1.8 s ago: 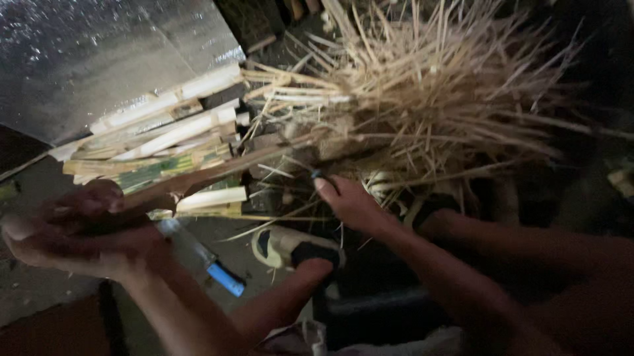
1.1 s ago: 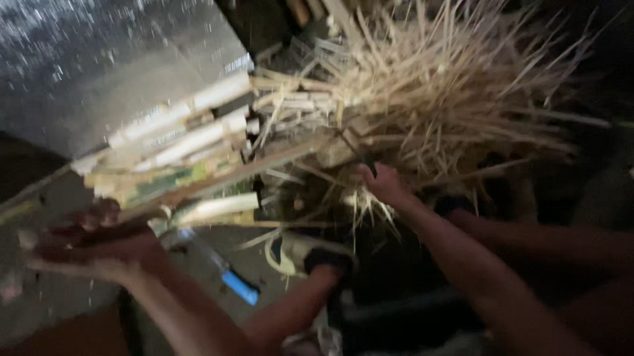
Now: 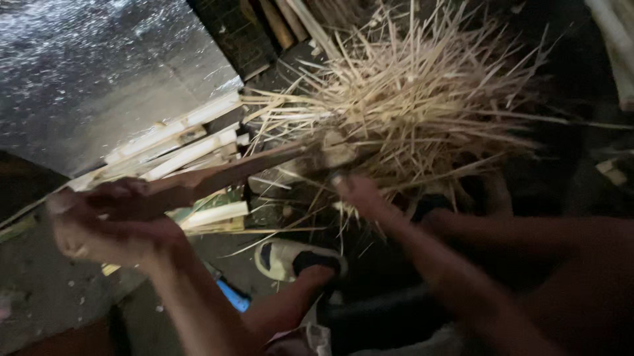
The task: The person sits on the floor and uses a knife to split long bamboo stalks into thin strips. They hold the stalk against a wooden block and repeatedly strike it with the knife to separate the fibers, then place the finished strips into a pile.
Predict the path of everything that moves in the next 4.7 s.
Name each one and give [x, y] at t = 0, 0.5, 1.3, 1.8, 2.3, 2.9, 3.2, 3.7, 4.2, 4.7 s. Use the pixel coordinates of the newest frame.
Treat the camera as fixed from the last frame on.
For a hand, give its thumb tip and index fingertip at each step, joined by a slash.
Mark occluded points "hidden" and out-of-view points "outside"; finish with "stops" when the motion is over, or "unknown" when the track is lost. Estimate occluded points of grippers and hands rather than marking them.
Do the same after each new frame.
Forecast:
long knife with dark handle: [327, 166] [332, 163] [277, 107] [331, 157] [330, 165] [283, 124] [376, 165] [356, 161] [372, 160] [377, 165]
pale split bamboo strip: [208, 180] [214, 174] [300, 146] [308, 151] [335, 142] [306, 135] [284, 141] [258, 137] [259, 133] [270, 121]
left hand: [68, 201]/[102, 217] [52, 193]/[95, 192] [261, 159]/[234, 140] [268, 156]/[242, 149] [299, 146]/[259, 133] [224, 138]/[213, 129] [204, 140]/[198, 135] [157, 155]/[172, 139] [149, 147]/[171, 137] [181, 127]/[186, 116]
right hand: [334, 184]/[347, 190] [346, 184]/[359, 196] [354, 199]/[347, 200] [360, 196]/[355, 203] [366, 201]/[355, 205] [355, 198]/[349, 202] [380, 178]/[386, 196] [367, 183]/[369, 181] [372, 178]/[372, 192] [381, 181]/[379, 186]

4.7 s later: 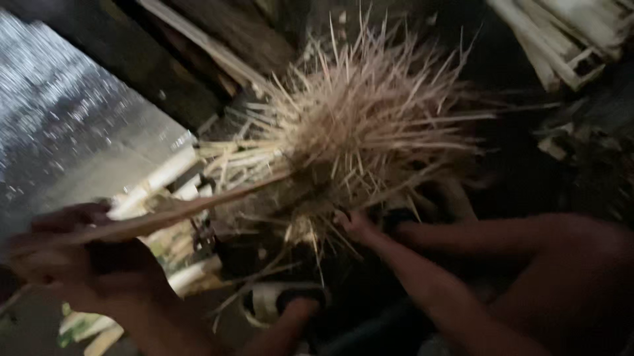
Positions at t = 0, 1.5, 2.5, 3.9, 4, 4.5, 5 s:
long knife with dark handle: [327, 198] [246, 218] [270, 235] [196, 208] [259, 241] [301, 193] [307, 195]
pale split bamboo strip: [168, 216] [185, 213] [212, 241] [148, 254] [146, 252] [106, 266] [110, 272]
left hand: [62, 256]/[73, 238] [129, 237]/[129, 226] [188, 262]/[148, 245] [88, 293]/[52, 272] [67, 295]/[44, 279] [30, 298]/[3, 285] outside
right hand: [333, 213]/[335, 216] [289, 235]/[303, 254] [291, 255]/[305, 266] [292, 273]/[297, 272] [296, 265]/[297, 254] [312, 214]/[321, 221] [321, 213]/[327, 215]

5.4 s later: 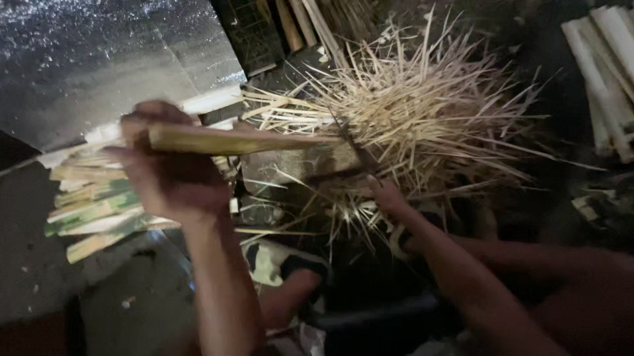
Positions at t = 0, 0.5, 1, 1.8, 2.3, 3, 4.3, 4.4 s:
long knife with dark handle: [355, 148] [355, 156] [349, 184] [278, 183] [294, 184] [297, 170] [306, 153] [308, 170]
pale split bamboo strip: [238, 141] [295, 130] [238, 91] [211, 172] [221, 171] [220, 179] [234, 159] [231, 158]
left hand: [111, 158]/[158, 123] [298, 112]/[303, 103] [256, 90]/[228, 79] [115, 155]/[152, 161] [129, 166]/[166, 179] [134, 178]/[150, 191] [133, 140]/[157, 160] [133, 143]/[151, 164]
right hand: [367, 177]/[376, 195] [364, 191]/[359, 196] [359, 200]/[371, 203] [307, 219]/[307, 208] [310, 209]/[309, 199] [313, 198]/[314, 199] [327, 194]/[331, 208] [323, 200]/[327, 211]

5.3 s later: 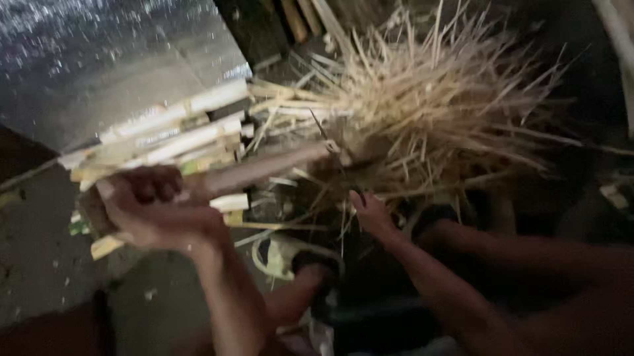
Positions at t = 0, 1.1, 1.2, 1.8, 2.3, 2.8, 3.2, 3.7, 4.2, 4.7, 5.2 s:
long knife with dark handle: [335, 158] [283, 172] [218, 154] [345, 159] [355, 167] [341, 174] [330, 174] [312, 163] [304, 173] [349, 155] [256, 171]
pale split bamboo strip: [218, 180] [219, 175] [213, 176] [196, 186] [199, 200] [188, 205] [181, 208] [184, 192] [179, 193] [197, 185] [191, 159]
left hand: [107, 185]/[134, 200] [151, 153]/[164, 170] [136, 153]/[142, 169] [96, 170]/[130, 194] [66, 208]/[106, 224] [55, 225]/[86, 232] [39, 236]/[68, 234] [56, 209]/[84, 219] [57, 204]/[84, 215] [58, 188]/[88, 192] [146, 154]/[129, 144]
right hand: [352, 199]/[360, 201] [310, 205]/[321, 220] [319, 235]/[318, 220] [351, 176]/[353, 177] [361, 177]/[369, 187] [346, 185]/[358, 180] [336, 187]/[336, 188] [328, 185]/[334, 185] [324, 194]/[332, 196] [360, 176]/[373, 193] [307, 216]/[303, 204]

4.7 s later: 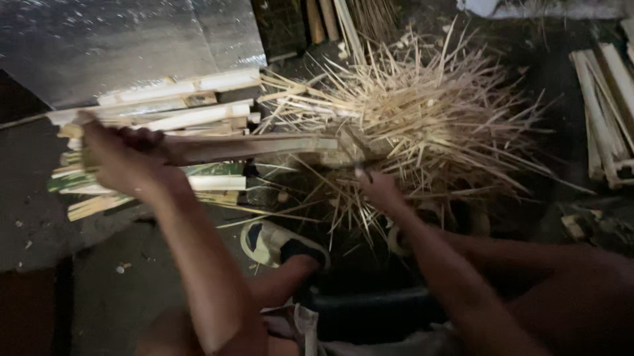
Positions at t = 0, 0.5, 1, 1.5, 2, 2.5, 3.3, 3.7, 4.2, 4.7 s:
long knife with dark handle: [352, 153] [269, 147] [294, 168] [344, 161] [271, 124] [305, 155] [266, 167] [293, 172] [344, 159] [317, 150]
pale split bamboo strip: [213, 148] [226, 112] [195, 128] [189, 130] [207, 132] [190, 143] [195, 137] [188, 143] [179, 143] [177, 146]
left hand: [80, 124]/[108, 135] [188, 98]/[168, 89] [125, 111]/[108, 98] [109, 112]/[89, 99] [158, 125]/[108, 108] [104, 130]/[50, 124] [124, 133]/[66, 129] [102, 137]/[49, 139] [70, 142]/[33, 142] [63, 143]/[32, 154]
right hand: [359, 174]/[369, 193] [314, 197]/[308, 187] [318, 193]/[316, 192] [348, 177]/[356, 183] [303, 179]/[308, 187] [324, 178]/[331, 192] [298, 200]/[301, 201] [310, 194]/[315, 193] [346, 175]/[350, 178] [329, 175]/[336, 184]

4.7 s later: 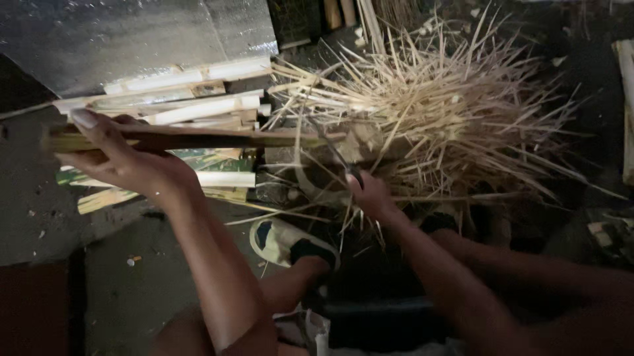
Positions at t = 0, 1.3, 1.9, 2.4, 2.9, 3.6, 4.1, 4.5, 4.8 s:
long knife with dark handle: [332, 148] [310, 193] [331, 174] [350, 172] [351, 190] [352, 188] [353, 186] [359, 159] [351, 120]
pale split bamboo strip: [193, 138] [209, 151] [198, 157] [166, 137] [80, 141] [157, 132] stops
split bamboo piece with brown end: [141, 98] [141, 98] [141, 98] [141, 98] [141, 98] [114, 82] [86, 83] [133, 43] [281, 97]
left hand: [92, 131]/[58, 140] [82, 150]/[47, 164] [112, 134]/[154, 148] [259, 132]/[258, 129] [176, 135]/[144, 138] [211, 88]/[211, 85] [23, 48]/[16, 43] outside [149, 52]/[193, 66]
right hand: [343, 174]/[349, 183] [324, 218]/[336, 205] [339, 186]/[345, 192] [361, 198]/[364, 204] [355, 214]/[365, 229] [359, 210]/[367, 220] [355, 210]/[359, 212] [362, 204]/[367, 202] [369, 185]/[370, 180]

